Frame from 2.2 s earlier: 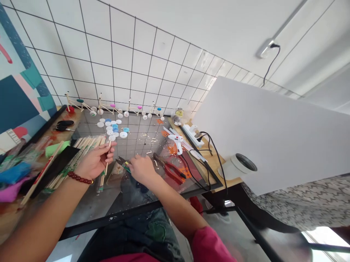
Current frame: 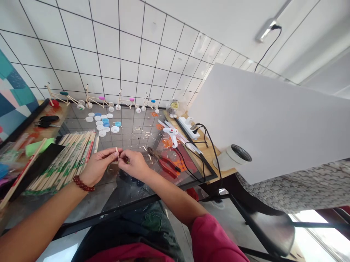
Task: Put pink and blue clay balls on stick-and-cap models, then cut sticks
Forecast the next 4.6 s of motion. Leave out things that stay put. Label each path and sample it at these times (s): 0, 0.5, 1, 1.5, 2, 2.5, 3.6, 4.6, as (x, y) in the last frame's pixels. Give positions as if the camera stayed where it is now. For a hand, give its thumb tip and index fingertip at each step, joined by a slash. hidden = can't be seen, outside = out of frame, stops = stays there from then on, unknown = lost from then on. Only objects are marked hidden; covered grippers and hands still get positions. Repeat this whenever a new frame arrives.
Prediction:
red-handled pliers: (163, 162) (155, 156) (160, 157) (130, 161) (120, 165) (121, 165) (124, 167) (123, 162)
wooden stick: (116, 151) (109, 148) (113, 157) (113, 157) (113, 161) (114, 162) (117, 167) (116, 164)
short wooden stick piece: (120, 155) (150, 158) hidden hidden hidden hidden hidden hidden
left hand: (122, 154)/(120, 151) (114, 148)/(115, 147) (118, 153)/(120, 152) (119, 153)/(120, 153) (119, 154)/(120, 157) (119, 154)/(121, 158) (126, 162)/(125, 164) (123, 158)/(122, 162)
right hand: (118, 161)/(119, 162) (153, 152)/(158, 141) (163, 161)/(164, 165) (141, 168)/(140, 170) (135, 172)/(138, 176) (135, 173)/(140, 176) (137, 177)/(142, 176) (133, 171)/(134, 163)

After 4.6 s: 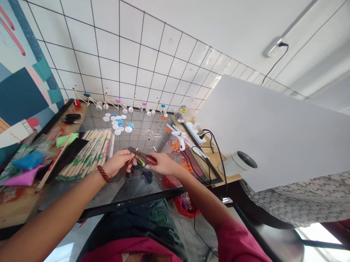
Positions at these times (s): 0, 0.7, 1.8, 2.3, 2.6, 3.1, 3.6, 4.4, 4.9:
wooden stick: (132, 160) (133, 159) (134, 159) (133, 158) (135, 158) (134, 158) (133, 155) (133, 151) hidden
left hand: (138, 155)/(137, 158) (138, 156)/(138, 159) (138, 156)/(138, 160) (136, 155)/(139, 158) (137, 157)/(139, 159) (137, 158)/(138, 160) (137, 149)/(136, 160) (136, 147)/(131, 156) unknown
right hand: (146, 168)/(146, 161) (146, 166)/(148, 160) (149, 174)/(146, 158) (156, 168)/(151, 164) (157, 169)/(149, 167) (156, 169)/(151, 164) (152, 166)/(151, 160) (146, 167)/(146, 159) (145, 163)/(146, 154)

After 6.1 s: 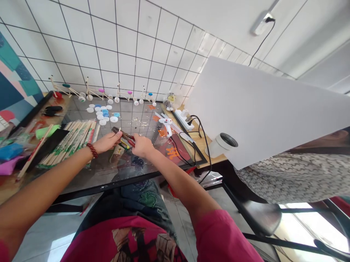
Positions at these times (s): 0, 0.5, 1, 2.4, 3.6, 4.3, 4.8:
red-handled pliers: (126, 136) (125, 136) (128, 132) (150, 139) stops
short wooden stick piece: hidden hidden hidden (120, 138) (117, 137) (142, 104) (146, 105)
right hand: (130, 148)/(132, 140) (130, 147)/(131, 141) (131, 140)/(135, 135) (120, 140)/(120, 139) (117, 140)/(117, 140) (140, 102)/(141, 103) (145, 102)/(145, 103)

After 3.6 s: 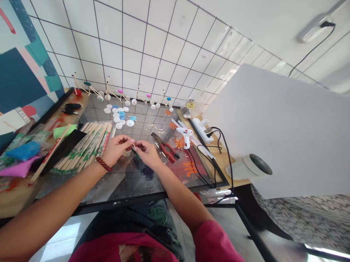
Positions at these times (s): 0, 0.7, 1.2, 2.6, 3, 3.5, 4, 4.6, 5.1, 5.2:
wooden stick: hidden hidden hidden hidden (115, 153) (119, 145) (129, 147) (131, 149) (135, 151) (134, 151)
short wooden stick piece: (133, 145) (160, 109) (162, 109) (152, 105) (128, 155) (125, 157) (138, 142) (137, 141) stops
left hand: (137, 140)/(132, 143) (137, 145)/(139, 143) (134, 144)/(137, 142) (125, 135)/(127, 133) (117, 140)/(112, 144) (118, 147)/(114, 153) (132, 143)/(129, 146) (138, 145)/(136, 142) stops
right hand: (133, 148)/(132, 147) (159, 106)/(159, 107) (162, 105)/(162, 107) (151, 110)/(151, 109) (130, 158)/(128, 156) (127, 159)/(128, 160) (139, 145)/(139, 147) (136, 144)/(138, 141) stops

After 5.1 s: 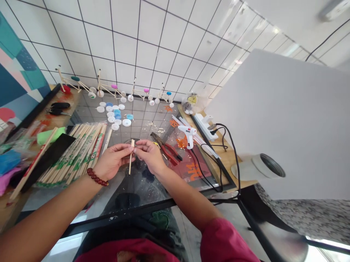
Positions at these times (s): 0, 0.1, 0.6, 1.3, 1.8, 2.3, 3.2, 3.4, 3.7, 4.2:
wooden stick: (131, 157) (130, 157) (130, 161) (130, 163) (132, 162) (135, 148) (137, 145) (136, 144) stops
short wooden stick piece: (133, 144) (133, 144) (135, 146) (138, 150) (139, 150) (138, 154) (137, 162) (135, 159) stops
left hand: (136, 149)/(133, 148) (136, 149)/(133, 149) (139, 152)/(136, 152) (142, 154)/(140, 154) (142, 155)/(140, 156) (139, 152)/(137, 156) (143, 158)/(141, 159) (140, 157)/(140, 157) stops
right hand: (131, 150)/(137, 144) (131, 150)/(136, 145) (134, 146)/(135, 147) (138, 145)/(138, 147) (140, 144)/(140, 147) (138, 152)/(135, 152) (133, 150)/(135, 155) (133, 150)/(134, 153) (133, 152)/(134, 152) (135, 146)/(134, 151)

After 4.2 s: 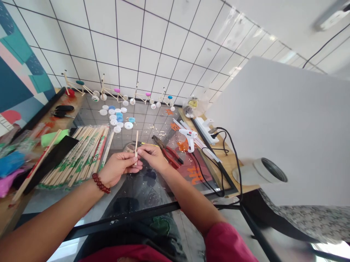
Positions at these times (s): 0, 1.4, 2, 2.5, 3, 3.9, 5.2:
red-handled pliers: (168, 152) (145, 154) (144, 156) (144, 156) (142, 155) (141, 156) (139, 152)
wooden stick: (136, 147) (128, 139) (128, 137) (129, 138) (130, 142) (133, 143) (131, 141)
short wooden stick piece: (136, 162) (126, 147) (125, 147) (126, 148) (128, 150) (130, 153) hidden
left hand: (140, 159)/(141, 158) (130, 152)/(131, 151) (129, 152)/(130, 152) (128, 152)/(130, 152) (129, 156)/(131, 156) (133, 158)/(133, 159) (133, 147)/(129, 155)
right hand: (137, 149)/(136, 154) (152, 168)/(143, 161) (153, 169)/(141, 163) (152, 168)/(142, 161) (151, 170)/(141, 164) (151, 169)/(145, 163) (148, 163)/(146, 159)

